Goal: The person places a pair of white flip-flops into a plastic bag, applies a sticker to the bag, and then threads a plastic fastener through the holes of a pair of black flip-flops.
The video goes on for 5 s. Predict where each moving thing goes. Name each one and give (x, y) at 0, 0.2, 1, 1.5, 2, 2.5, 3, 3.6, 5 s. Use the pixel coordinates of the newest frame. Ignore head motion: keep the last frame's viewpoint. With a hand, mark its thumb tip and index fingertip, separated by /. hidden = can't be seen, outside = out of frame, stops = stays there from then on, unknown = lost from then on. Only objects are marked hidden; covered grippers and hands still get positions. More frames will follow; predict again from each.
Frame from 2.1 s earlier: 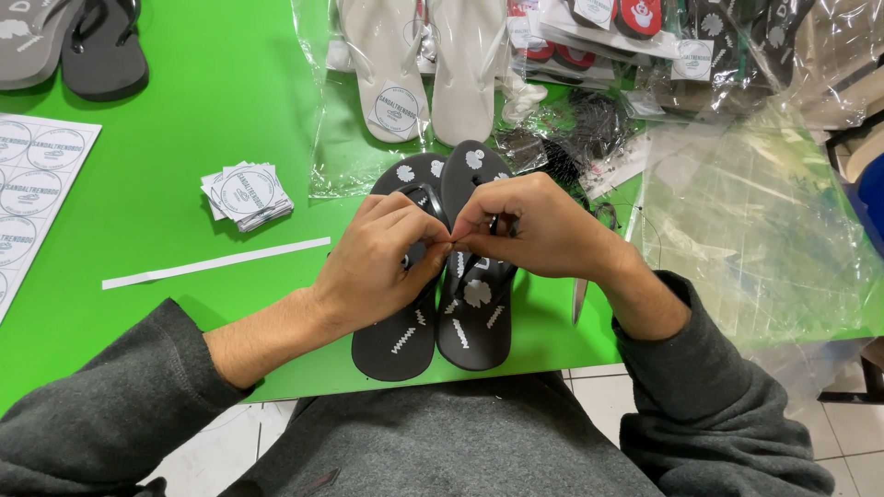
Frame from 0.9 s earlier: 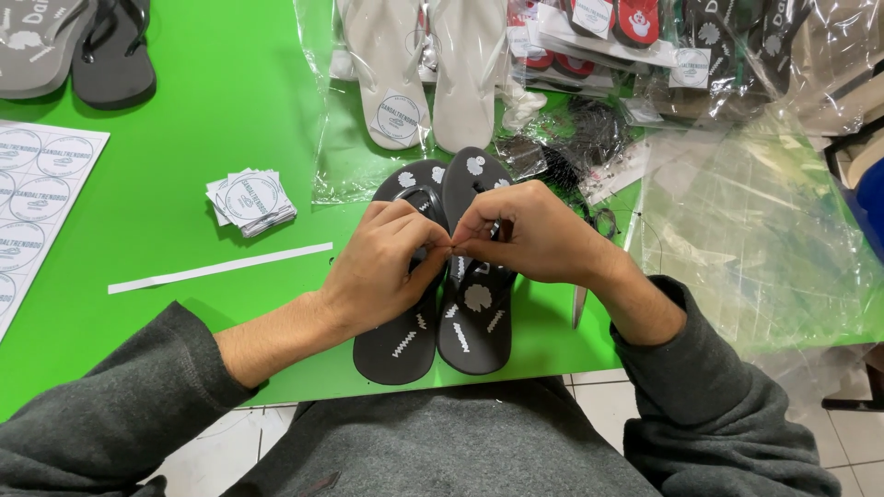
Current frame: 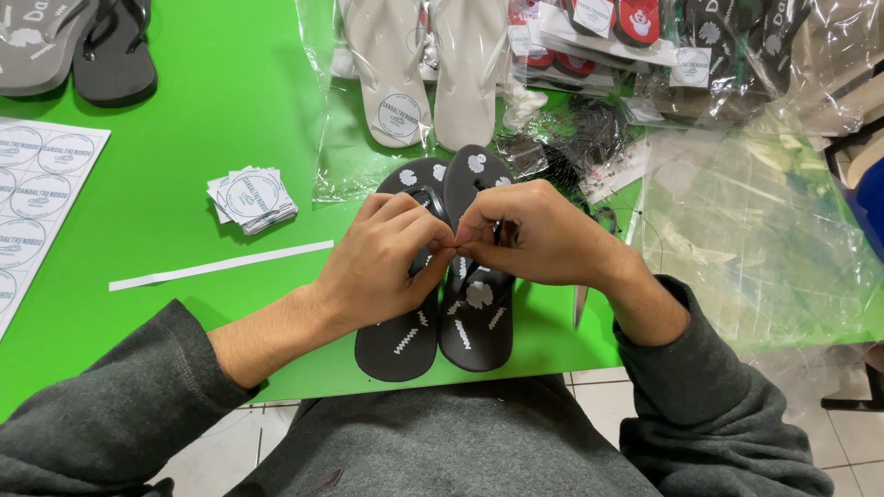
clear plastic bag: hidden hidden hidden hidden (763, 237) (761, 239) (762, 239) (765, 228) (455, 199)
left hand: (446, 245)/(443, 247) (445, 247)/(442, 243) (367, 165)/(357, 168) (384, 180)/(375, 184) (383, 179)/(376, 184) (386, 183)/(377, 188) (385, 183)/(378, 191) (386, 183)/(379, 191) (339, 130)/(339, 108)
right hand: (462, 245)/(465, 245) (463, 249)/(470, 248) (513, 178)/(514, 177) (633, 146)/(663, 118) (638, 167)/(666, 164) (634, 157)/(658, 168) (634, 159)/(659, 165) (686, 137)/(693, 154) (499, 250)/(494, 252)

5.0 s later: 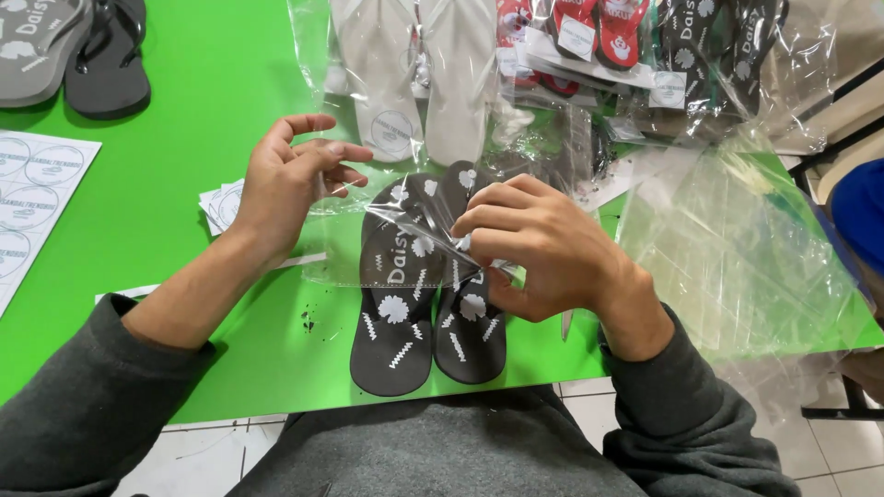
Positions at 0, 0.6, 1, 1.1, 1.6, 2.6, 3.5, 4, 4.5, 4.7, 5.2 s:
clear plastic bag: (449, 214) (457, 215) (459, 215) (458, 215) (458, 217) (482, 191) (453, 175) (452, 170) (470, 157) (469, 154) (459, 137)
left hand: (336, 146)/(335, 126) (338, 151)/(334, 125) (336, 151)/(333, 123) (335, 152)/(332, 122) (336, 154)/(332, 124) (331, 150)/(310, 112) (322, 140)/(309, 106) (306, 128)/(290, 96) (309, 128)/(290, 98) (308, 129)/(289, 97) (296, 117)/(264, 87)
right hand: (492, 263)/(487, 265) (607, 145)/(607, 124) (546, 158)/(590, 133) (542, 163)/(583, 140) (559, 169)/(570, 166) (652, 127)/(652, 129) (555, 136)/(548, 114) (587, 132)/(587, 94) (581, 127)/(621, 77) (577, 149)/(620, 67) (602, 148)/(614, 77)

